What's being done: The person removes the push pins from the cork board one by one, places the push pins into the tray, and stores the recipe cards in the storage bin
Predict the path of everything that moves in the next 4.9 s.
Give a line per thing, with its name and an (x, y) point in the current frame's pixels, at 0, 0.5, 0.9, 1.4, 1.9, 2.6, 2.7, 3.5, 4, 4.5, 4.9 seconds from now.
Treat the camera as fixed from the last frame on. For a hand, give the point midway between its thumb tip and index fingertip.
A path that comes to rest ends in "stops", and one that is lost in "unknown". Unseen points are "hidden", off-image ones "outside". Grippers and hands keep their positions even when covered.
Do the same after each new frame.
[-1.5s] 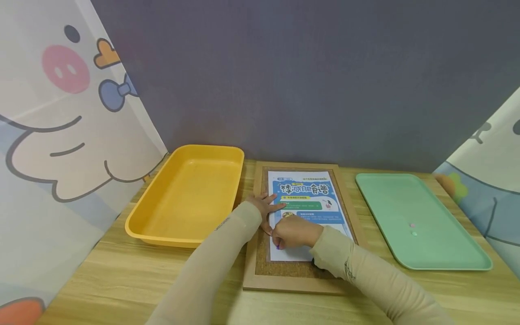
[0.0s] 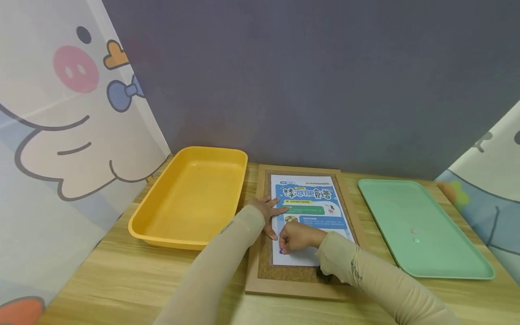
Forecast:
purple push pin: (281, 251) (281, 252) (281, 251) (281, 251) (281, 250) (282, 249) (282, 250) (298, 239) (305, 230) (313, 227) (320, 228)
right hand: (284, 258) (284, 258) (285, 258) (285, 257) (285, 257) (285, 256) (284, 257) (300, 246) (308, 237) (316, 233) (323, 234)

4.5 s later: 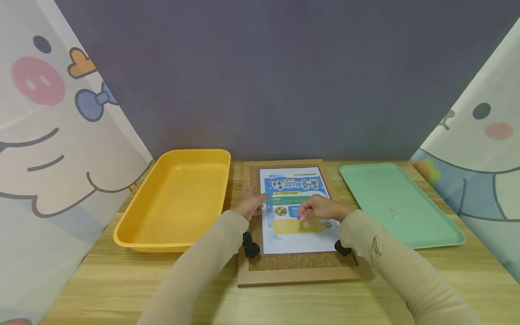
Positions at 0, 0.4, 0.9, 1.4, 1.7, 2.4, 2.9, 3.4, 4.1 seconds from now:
purple push pin: (299, 218) (306, 218) (308, 218) (311, 218) (317, 218) (332, 217) (335, 216) (338, 215) (372, 220)
laminated recipe card: (297, 207) (297, 207) (297, 207) (300, 204) (301, 204) (291, 193) (275, 183) (261, 176) (263, 175)
left hand: (258, 192) (258, 192) (257, 191) (262, 192) (266, 197) (256, 185) (236, 177) (217, 176) (216, 176)
right hand: (302, 223) (309, 223) (312, 222) (315, 223) (321, 224) (337, 223) (342, 221) (345, 220) (380, 226)

